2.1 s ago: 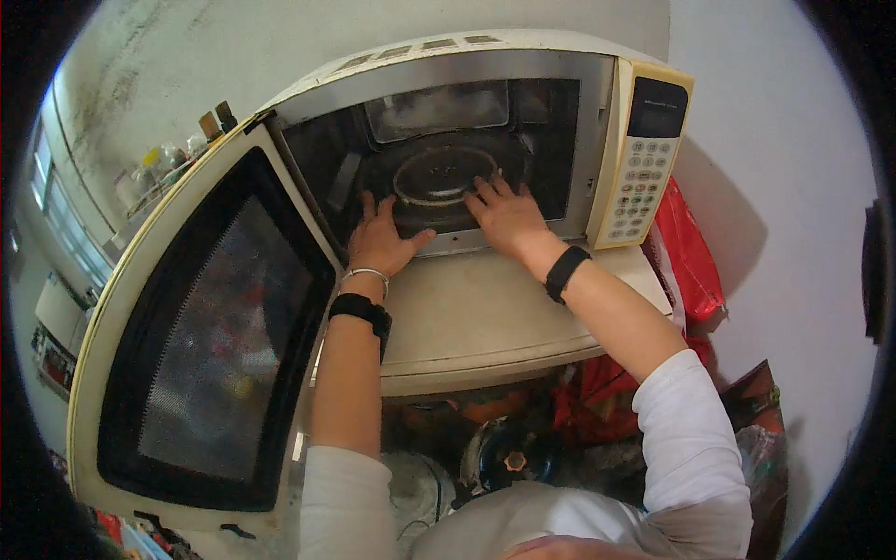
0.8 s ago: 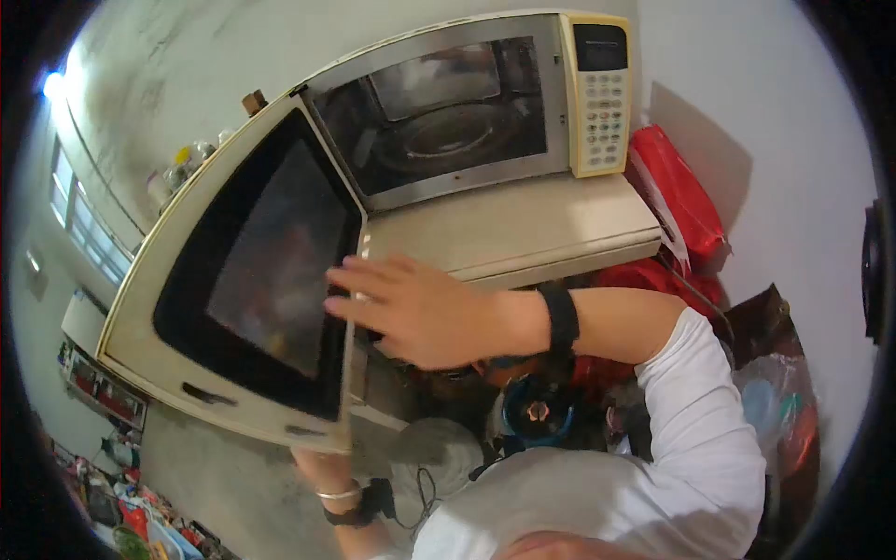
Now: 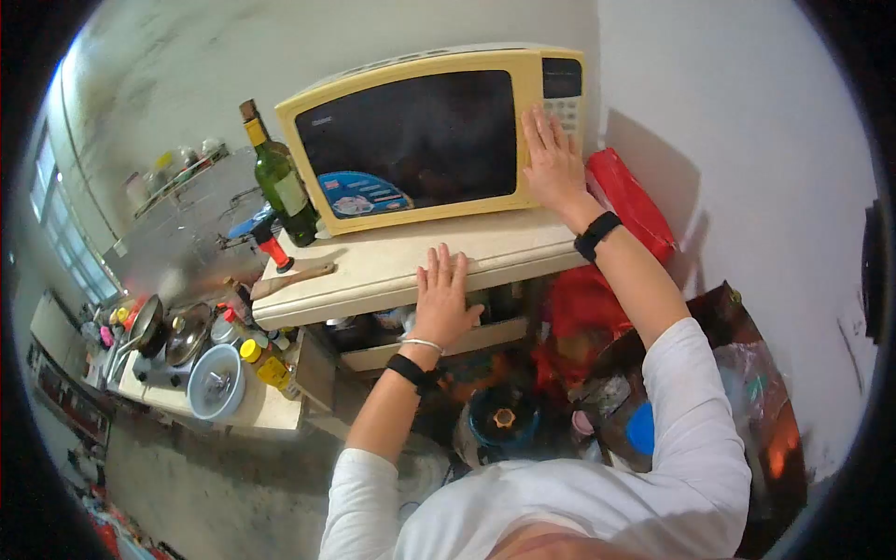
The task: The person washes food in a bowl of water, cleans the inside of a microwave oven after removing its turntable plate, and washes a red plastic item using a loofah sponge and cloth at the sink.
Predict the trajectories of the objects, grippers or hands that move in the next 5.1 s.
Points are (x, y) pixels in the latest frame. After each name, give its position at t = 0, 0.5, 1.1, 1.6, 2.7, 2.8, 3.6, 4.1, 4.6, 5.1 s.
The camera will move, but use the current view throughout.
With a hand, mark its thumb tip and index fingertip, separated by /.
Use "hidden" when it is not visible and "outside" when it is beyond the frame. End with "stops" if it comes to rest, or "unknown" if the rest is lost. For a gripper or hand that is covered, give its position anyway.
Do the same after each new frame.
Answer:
clear plastic bag: (749, 385) (749, 385) (749, 385) (749, 385) (741, 394) (754, 386) (790, 377) (759, 379) (743, 367) (717, 371)
right hand: (529, 162)/(532, 115) (518, 173)/(514, 118) (451, 286)/(452, 252) (497, 401)/(510, 374) (753, 420)/(756, 411) (777, 402)/(781, 389) (817, 465)/(820, 438) (804, 461)/(810, 441) (787, 446)/(795, 422) (701, 447)/(701, 437)

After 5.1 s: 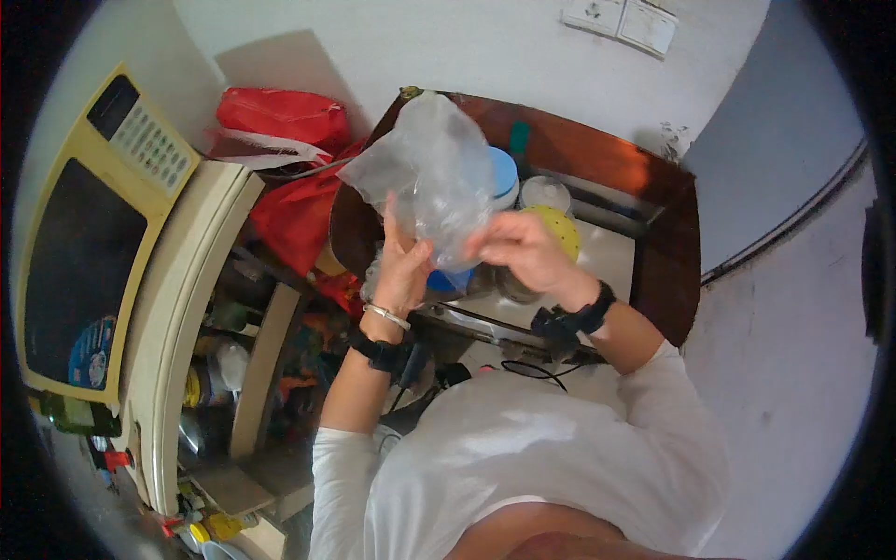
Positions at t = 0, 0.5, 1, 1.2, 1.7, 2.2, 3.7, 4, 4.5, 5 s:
clear plastic bag: (427, 175) (343, 276) (387, 318) (397, 313) (425, 348) (435, 341) (466, 183) (477, 186) (486, 203) (486, 203)
red plastic lid: (488, 228) (488, 228) (488, 228) (488, 228) (488, 228) (488, 228) (525, 126) (527, 120) (549, 246) outside
left hand: (429, 238)/(399, 194) (350, 308)/(344, 296) (392, 326)/(387, 306) (389, 343)/(371, 296) (400, 355)/(406, 320) (417, 351)/(416, 315) (465, 203)/(428, 160) (475, 217)/(443, 171) (411, 302)/(391, 255) outside
right hand: (482, 254)/(471, 245) (458, 325)/(440, 301) (421, 367)/(383, 327) (431, 330)/(404, 319) (470, 341)/(435, 310) (518, 199)/(515, 205) (562, 106)/(547, 110) (573, 126)/(560, 96) (646, 195)/(601, 180) outside

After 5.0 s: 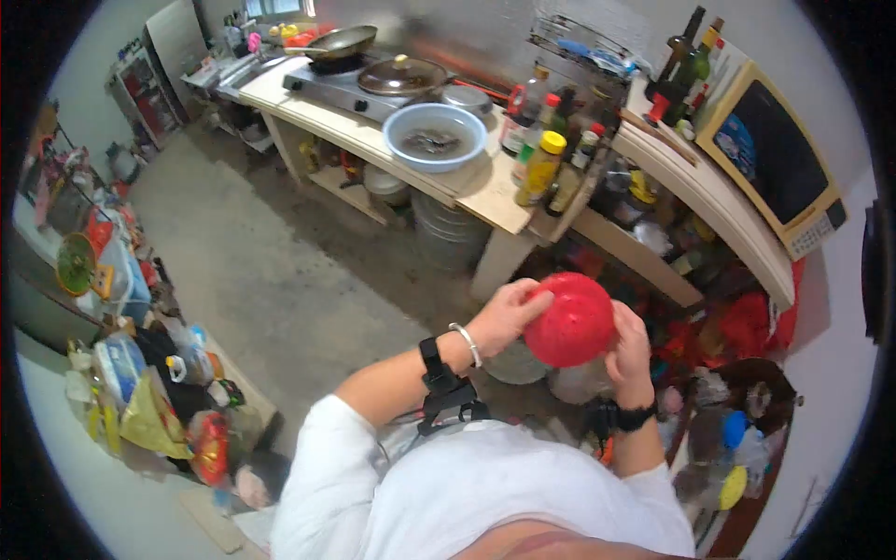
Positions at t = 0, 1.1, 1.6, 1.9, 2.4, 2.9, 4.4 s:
red plastic lid: (568, 319) (324, 132) (361, 93) (388, 93) (410, 116) (413, 114) (415, 99)
dark gray dishcloth: (434, 140) (434, 140) (433, 160) (446, 148) (431, 111) (441, 127) (403, 131)
left hand: (549, 296)/(554, 299) (306, 136)/(310, 130) (346, 96)/(356, 89) (378, 94)/(390, 89) (411, 116)/(422, 110) (409, 120)/(420, 110) (405, 91)/(412, 90)
right hand: (616, 308)/(600, 301) (430, 150)/(425, 127) (430, 158)/(433, 159) (444, 128)/(447, 135) (417, 110)/(419, 115) (434, 121)/(435, 127) (408, 112)/(410, 116)

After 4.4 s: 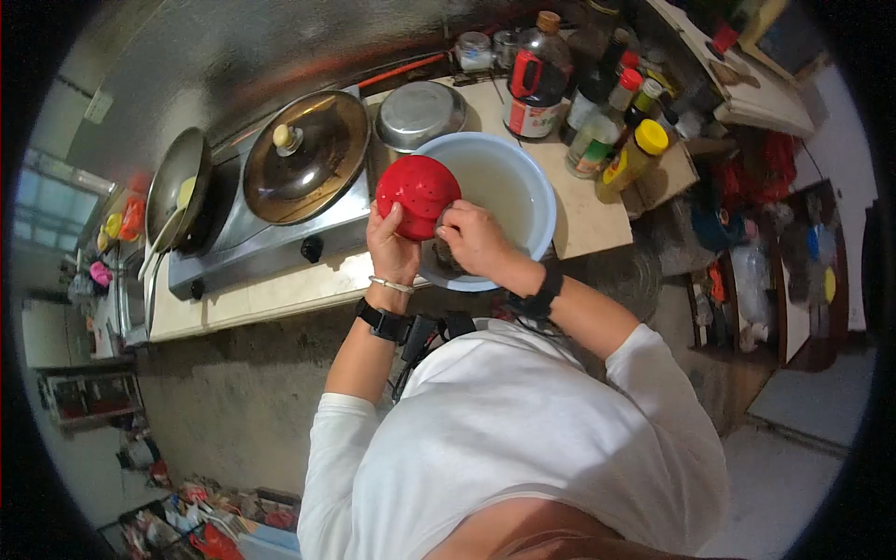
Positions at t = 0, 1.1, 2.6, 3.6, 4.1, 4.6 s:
red plastic lid: (417, 196) (395, 245) (141, 407) (114, 345) (115, 312) (119, 312)
left hand: (398, 202)/(392, 185) (382, 249)/(385, 221) (137, 413)/(135, 407) (108, 346)/(110, 340) (113, 307)/(115, 304) (116, 303)/(120, 300)
right hand: (441, 231)/(446, 232) (503, 226)/(497, 213) (144, 398)/(143, 389) (95, 279)/(92, 262) (92, 271)/(93, 258) (103, 244)/(98, 239)

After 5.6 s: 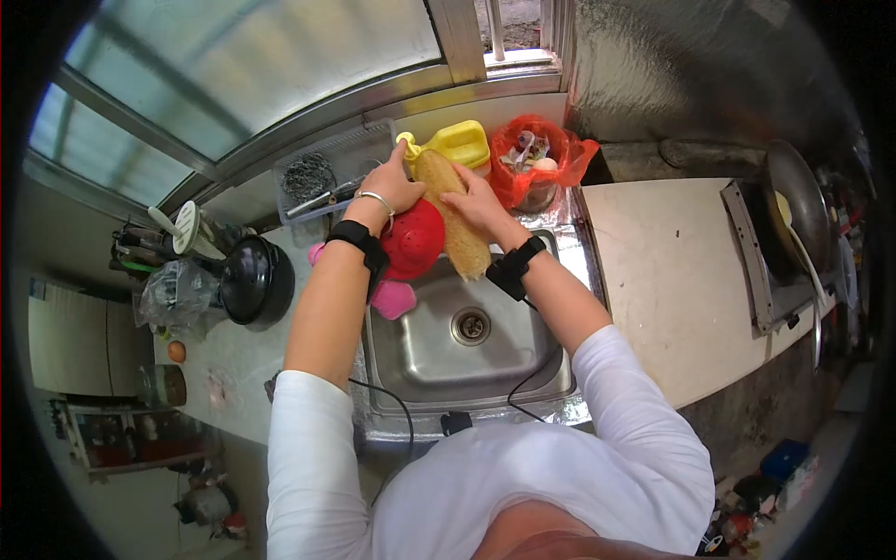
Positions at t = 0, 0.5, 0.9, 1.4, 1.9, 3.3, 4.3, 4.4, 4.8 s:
red plastic lid: (412, 239) (413, 259) (431, 267) (401, 237) (395, 233) (449, 299) (429, 336) (431, 332) (438, 312)
long tan loofah sponge: (454, 214) (504, 171) (502, 225) (450, 217) (444, 213) (479, 315) (452, 346) (444, 357) (441, 370)
left hand: (419, 186)/(400, 140) (432, 218)/(414, 165) (448, 224)/(450, 189) (403, 187)/(399, 139) (394, 185)/(402, 142) (425, 281)/(453, 276) (458, 335)/(448, 318) (457, 343)/(446, 323) (450, 352)/(440, 341)
right hand: (442, 197)/(446, 162) (515, 171)/(535, 154) (531, 213)/(506, 192) (452, 215)/(454, 175) (449, 211)/(437, 171) (467, 289)/(470, 268) (438, 338)/(431, 310) (429, 359)/(421, 332) (428, 367)/(418, 342)

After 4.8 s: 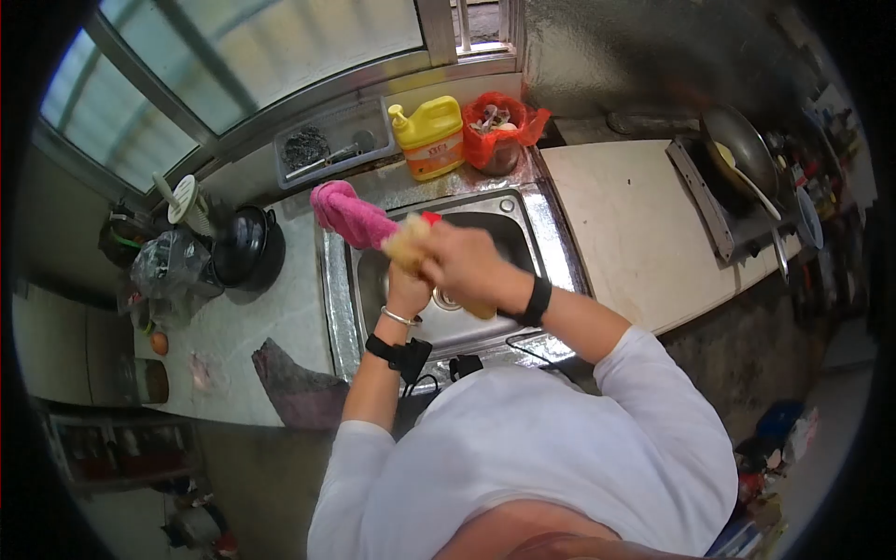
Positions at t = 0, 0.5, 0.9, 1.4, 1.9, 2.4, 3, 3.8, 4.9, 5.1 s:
red plastic lid: (430, 224) (431, 254) (431, 256) (431, 258) (418, 270) (448, 233) (449, 259) (442, 257) (423, 245) (428, 250)
long tan loofah sponge: (437, 266) (469, 245) (428, 270) (479, 252) (457, 269) (449, 284) (489, 258) (474, 256) (473, 270) (468, 265)
left hand: (442, 263)/(433, 251) (441, 283)/(431, 262) (429, 277)/(418, 256) (439, 299)/(436, 279) (430, 285)/(425, 272) (437, 261)/(426, 249) (450, 291)/(442, 272) (447, 279)/(440, 268) (441, 260)/(433, 250) (448, 268)/(437, 252)
right hand: (426, 262)/(415, 242) (451, 214)/(440, 202) (422, 279)/(404, 250) (461, 212)/(439, 212) (432, 243)/(419, 221) (421, 269)/(422, 239) (474, 218)/(452, 219) (451, 225)/(439, 222) (451, 250)/(453, 234) (451, 242)/(455, 230)

